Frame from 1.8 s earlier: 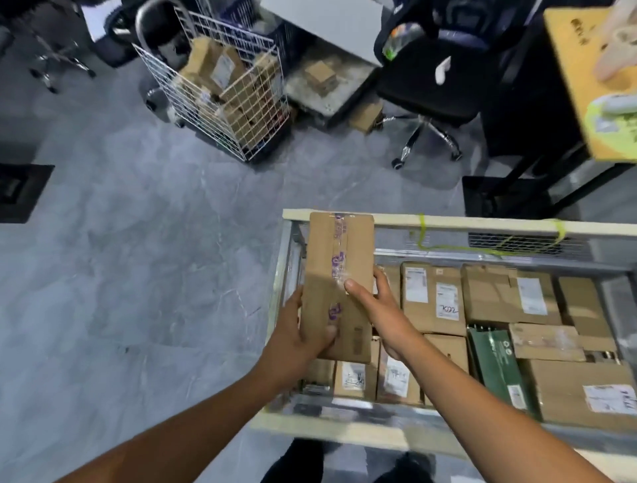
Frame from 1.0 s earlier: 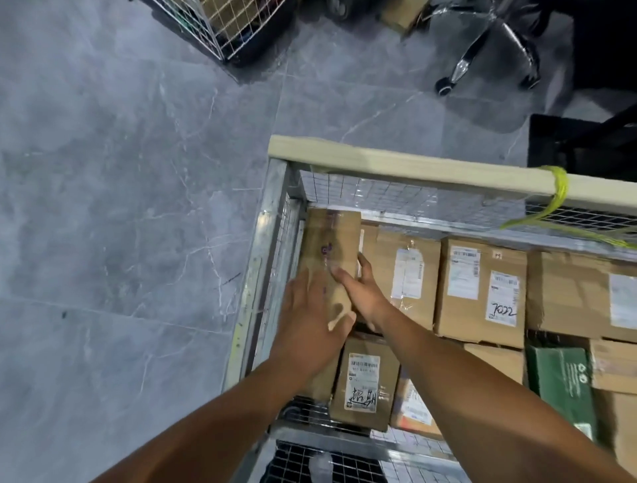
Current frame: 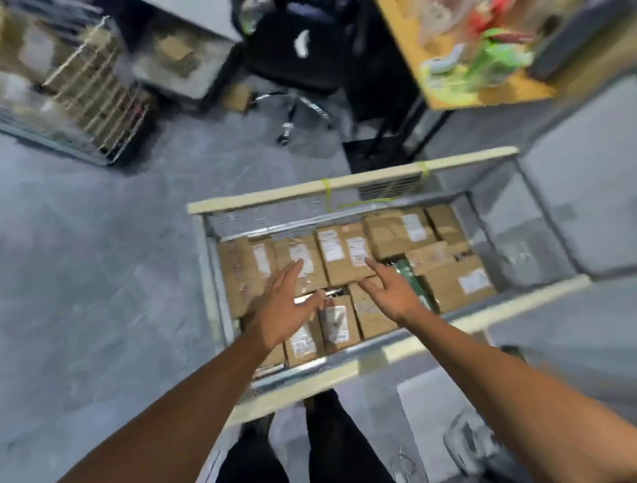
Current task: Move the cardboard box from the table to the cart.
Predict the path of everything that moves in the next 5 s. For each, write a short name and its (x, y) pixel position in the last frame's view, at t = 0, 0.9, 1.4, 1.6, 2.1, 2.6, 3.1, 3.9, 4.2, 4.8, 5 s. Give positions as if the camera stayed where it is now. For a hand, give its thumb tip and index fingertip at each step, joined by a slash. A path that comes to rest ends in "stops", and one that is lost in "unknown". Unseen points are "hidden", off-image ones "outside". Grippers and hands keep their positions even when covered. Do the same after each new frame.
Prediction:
cardboard box with red arc and lettering: hidden outside outside outside outside outside outside hidden hidden (186, 267) (248, 243)

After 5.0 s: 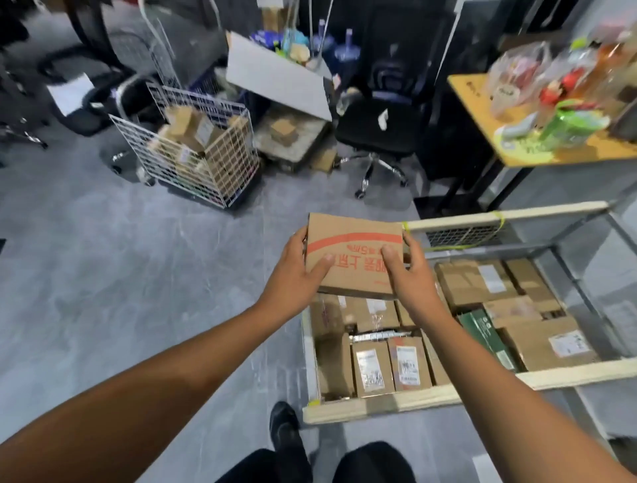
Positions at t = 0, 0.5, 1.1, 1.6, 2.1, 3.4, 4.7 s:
cardboard box with red arc and lettering: (353, 255) (377, 288) (372, 284) stops
left hand: (333, 253)/(313, 225) (352, 291)/(339, 280) (368, 303)/(360, 286) (363, 304)/(358, 286) (384, 304)/(372, 281) unknown
right hand: (385, 247)/(397, 232) (392, 280)/(399, 276) (384, 278)/(389, 274) (378, 289)/(383, 271) (402, 293)/(413, 280) unknown

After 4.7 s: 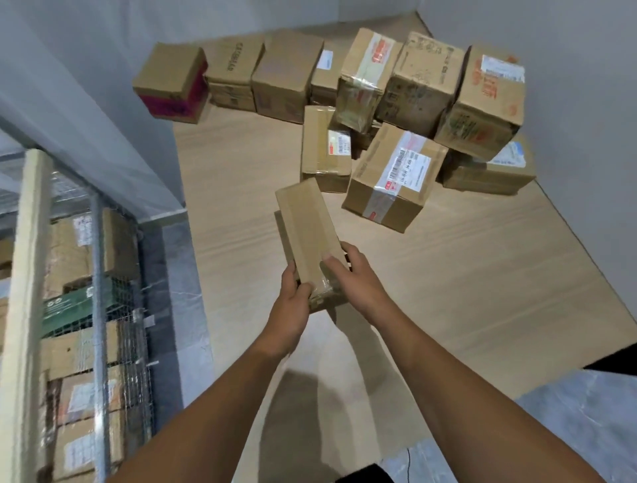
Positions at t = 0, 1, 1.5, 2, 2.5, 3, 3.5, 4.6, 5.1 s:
long cardboard box with clear tape: (313, 241) outside outside outside outside outside outside outside outside
left hand: (309, 279)/(302, 254) outside outside outside outside outside outside outside (288, 306)/(278, 256)
right hand: (324, 250)/(332, 239) outside outside outside outside outside/(29, 474) outside/(32, 465) outside/(60, 326) (409, 305)/(444, 267)

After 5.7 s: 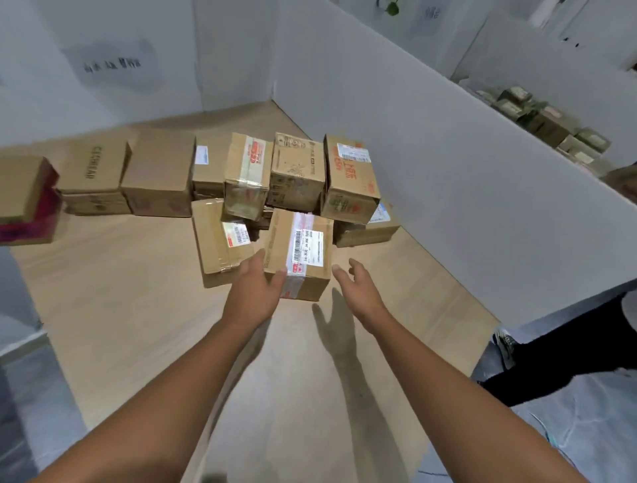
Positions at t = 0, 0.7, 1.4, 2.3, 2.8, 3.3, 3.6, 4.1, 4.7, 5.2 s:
cardboard box with white tape and barcode label: (299, 253) (289, 326) outside hidden outside outside outside outside stops
left hand: (283, 265)/(266, 248) (271, 350)/(242, 329) outside unknown
right hand: (335, 263)/(350, 256) (323, 339)/(331, 322) outside unknown

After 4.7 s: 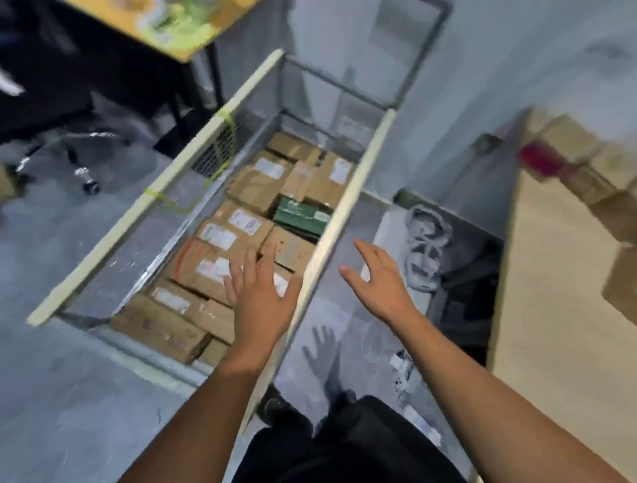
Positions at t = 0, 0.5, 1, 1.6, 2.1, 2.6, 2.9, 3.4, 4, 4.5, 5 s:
cardboard box with faint purple print: (619, 214) (619, 214) (619, 214) (619, 214) (619, 214) outside outside (483, 169) (275, 220) (259, 211) (227, 233)
left hand: (297, 271)/(269, 238) (587, 330)/(559, 273) outside/(626, 220) outside outside outside outside (505, 178)/(477, 155) (288, 233)/(259, 236) (251, 234)/(229, 239) (240, 254)/(219, 253)
right hand: (342, 264)/(355, 238) (627, 347)/outside outside outside outside outside outside (520, 166)/(530, 162) (291, 211)/(289, 189) (262, 200)/(266, 190) (236, 230)/(235, 219)

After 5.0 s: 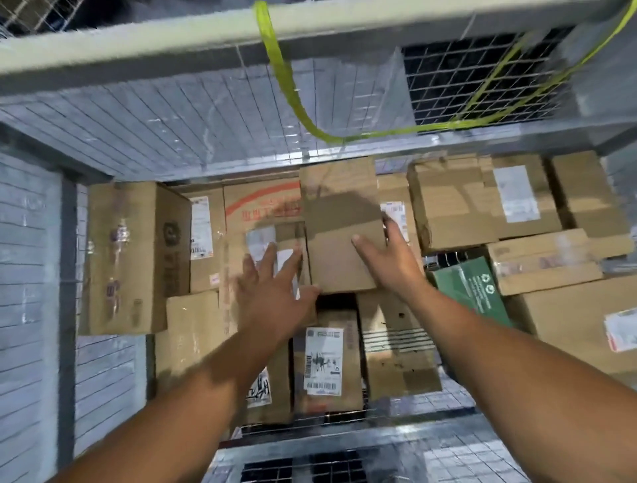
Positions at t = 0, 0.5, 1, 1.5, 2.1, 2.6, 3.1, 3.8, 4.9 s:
left hand: (316, 282)/(296, 244) (351, 322)/(328, 262) unknown
right hand: (356, 238)/(376, 218) (407, 292)/(445, 251) unknown

